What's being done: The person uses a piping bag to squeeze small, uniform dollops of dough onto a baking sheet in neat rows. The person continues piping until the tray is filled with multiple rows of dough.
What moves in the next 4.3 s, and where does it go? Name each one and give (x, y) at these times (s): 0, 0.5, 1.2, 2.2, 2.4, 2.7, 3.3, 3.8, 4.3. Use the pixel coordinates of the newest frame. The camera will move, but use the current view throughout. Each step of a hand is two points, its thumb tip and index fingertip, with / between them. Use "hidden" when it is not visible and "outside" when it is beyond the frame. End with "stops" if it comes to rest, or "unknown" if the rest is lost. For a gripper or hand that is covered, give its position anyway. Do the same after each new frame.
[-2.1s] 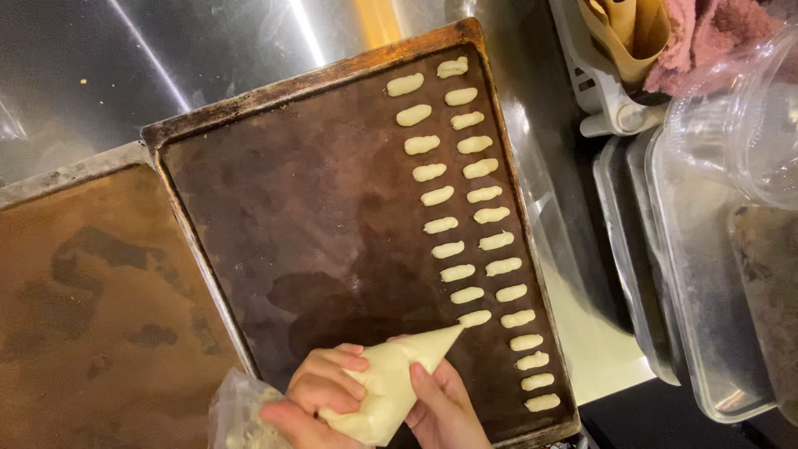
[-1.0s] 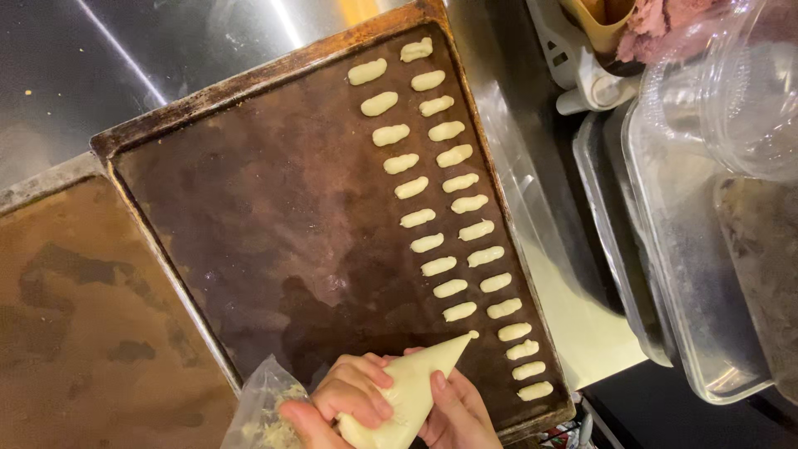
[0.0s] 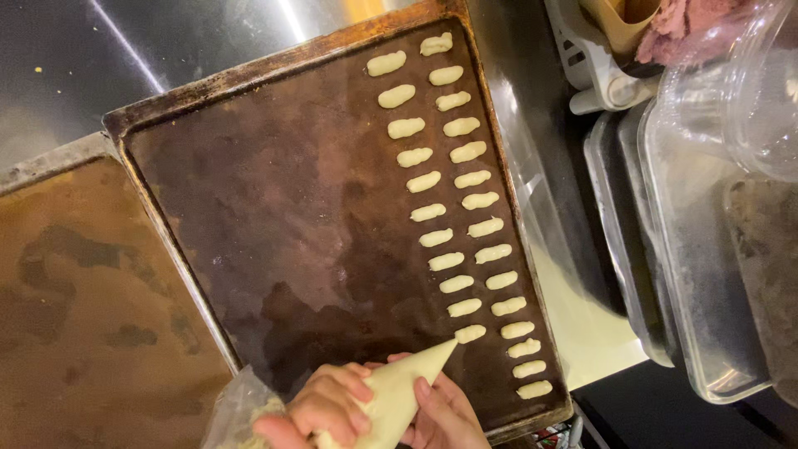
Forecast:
clear piping bag of dough: (364, 412) (376, 430) (388, 427) outside (390, 441) (392, 445) outside outside outside
left hand: (262, 425)/(346, 430) outside/(368, 439) outside/(378, 442) outside outside/(389, 448) outside outside outside outside
right hand: (425, 381)/(395, 363) (436, 397)/(414, 369) (443, 383)/(409, 372) (440, 407)/(402, 398) (446, 391)/(410, 387) (445, 399)/(406, 396) (436, 408)/(401, 405) (446, 446)/(408, 415) (443, 433)/(418, 407)

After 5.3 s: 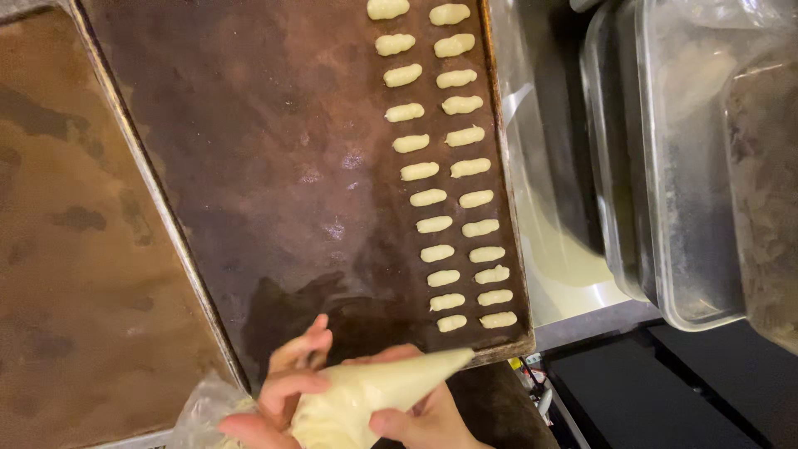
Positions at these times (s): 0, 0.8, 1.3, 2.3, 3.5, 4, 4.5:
clear piping bag of dough: (343, 405) (362, 405) (362, 414) (346, 441) outside outside outside
left hand: (244, 430)/(334, 389) (268, 434)/(360, 418) (254, 444)/(344, 430) (323, 440)/(321, 394) outside outside outside
right hand: (370, 415)/(361, 365) (414, 388)/(391, 356) (406, 398)/(381, 364) outside/(378, 416) outside outside outside

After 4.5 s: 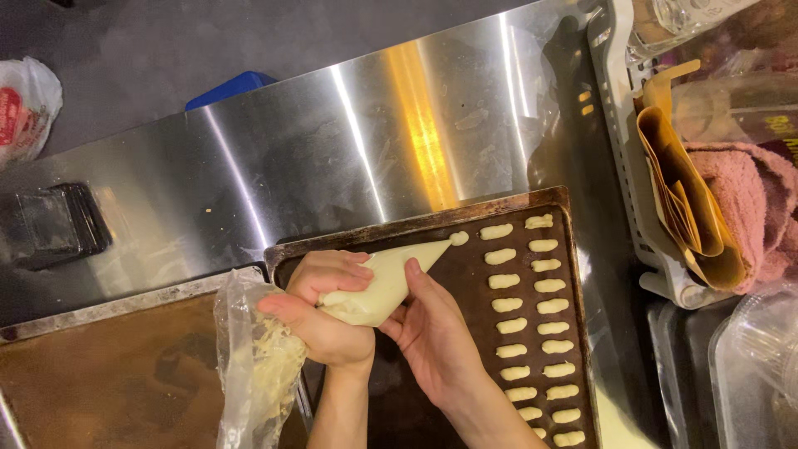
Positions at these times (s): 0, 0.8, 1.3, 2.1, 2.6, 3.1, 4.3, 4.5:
clear piping bag of dough: (347, 299) (333, 327) (352, 320) (345, 328) (339, 336) (364, 340) (346, 359) (346, 381)
left hand: (267, 312)/(357, 290) (247, 353)/(345, 318) (282, 325)/(367, 311) (260, 332)/(356, 323) (252, 355)/(349, 327) (298, 345)/(380, 332) (268, 372)/(355, 352) (261, 405)/(362, 376)
right hand: (419, 262)/(381, 265) (419, 276)/(374, 277) (433, 277)/(385, 283) (427, 281)/(377, 287) (426, 288)/(378, 291) (435, 308)/(401, 306) (417, 320)/(385, 316) (421, 339)/(392, 324)

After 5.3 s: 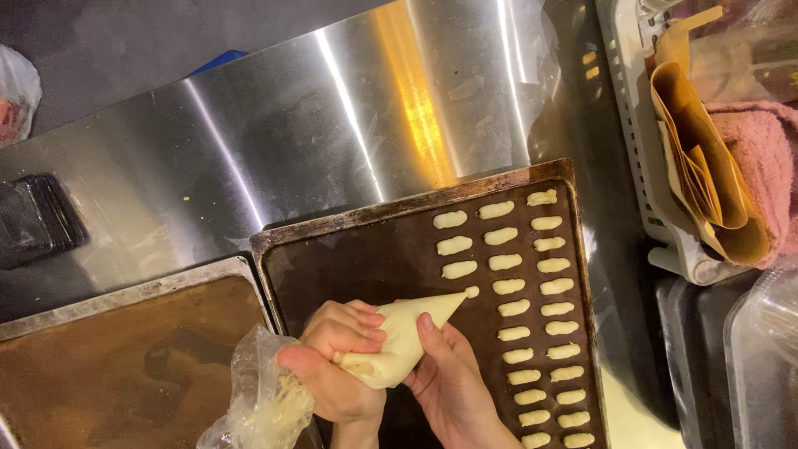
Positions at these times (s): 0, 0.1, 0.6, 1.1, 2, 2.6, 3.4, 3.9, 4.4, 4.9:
clear piping bag of dough: (362, 358) (361, 359) (352, 366) (337, 388) (364, 378) (358, 387) (365, 398) (366, 400) (356, 412) (357, 418)
left hand: (284, 369)/(372, 353) (283, 369)/(369, 355) (271, 382)/(356, 363) (252, 395)/(329, 352) (273, 391)/(369, 379) (264, 401)/(361, 389) (279, 416)/(374, 398) (275, 410)/(370, 401) (265, 432)/(359, 416) (272, 444)/(362, 415)
right hand: (431, 314)/(394, 312) (428, 316)/(393, 313) (415, 321)/(385, 315) (391, 382)/(391, 330) (432, 331)/(397, 325) (423, 336)/(390, 327) (427, 359)/(400, 339) (423, 358)/(397, 345) (412, 370)/(390, 352) (406, 393)/(395, 356)

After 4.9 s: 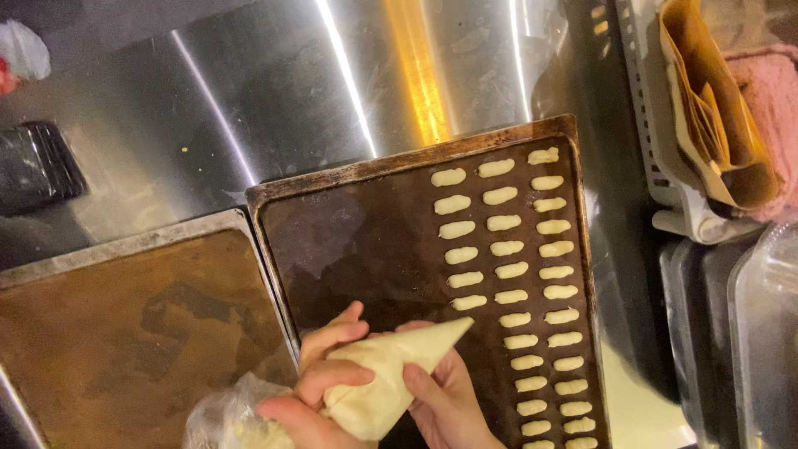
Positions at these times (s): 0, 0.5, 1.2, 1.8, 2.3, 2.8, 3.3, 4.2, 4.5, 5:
clear piping bag of dough: (359, 392) (364, 392) (363, 388) (352, 393) (372, 412) (379, 402) (373, 404) (372, 419) (369, 416) (374, 423)
left hand: (273, 415)/(364, 389) (258, 404)/(364, 405) (256, 391)/(350, 400) (248, 403)/(339, 406) (244, 418)/(341, 435) (303, 417)/(389, 408) (286, 420)/(372, 418) (357, 427)/(344, 439) (274, 430)/(372, 428) (285, 431)/(367, 438)
right hand: (408, 367)/(397, 332) (435, 343)/(399, 333) (434, 344)/(398, 335) (416, 343)/(385, 334) (435, 391)/(400, 361) (447, 356)/(406, 346) (437, 363)/(400, 353) (425, 394)/(387, 373) (427, 385)/(395, 366) (427, 391)/(396, 372)

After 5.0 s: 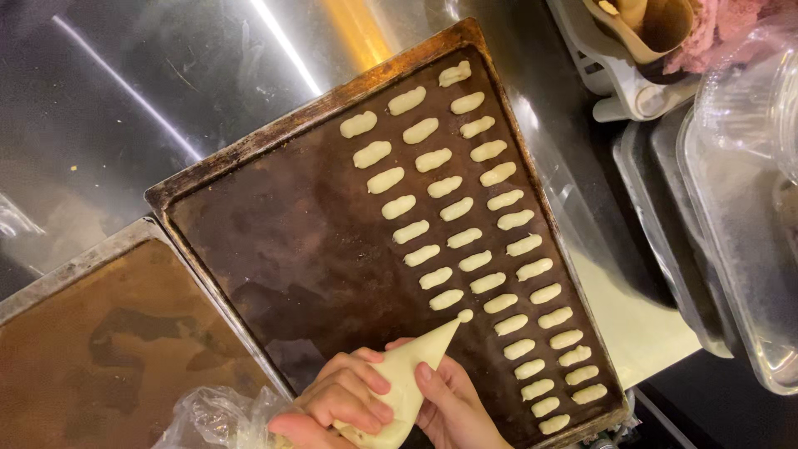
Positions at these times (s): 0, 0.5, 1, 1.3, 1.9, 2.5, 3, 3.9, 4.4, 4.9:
clear piping bag of dough: (374, 405) (363, 416) (377, 447) outside (370, 435) (368, 440) (365, 448) outside outside outside
left hand: (274, 432)/(368, 421) outside/(364, 432) outside/(343, 435) outside outside outside outside outside outside outside
right hand: (425, 362)/(393, 350) (415, 369)/(383, 357) (414, 448)/(405, 411) (426, 404)/(392, 383) (427, 372)/(390, 368) (423, 378)/(386, 375) (417, 380)/(381, 380) (439, 395)/(408, 386) (432, 405)/(401, 397) (423, 407)/(394, 398)

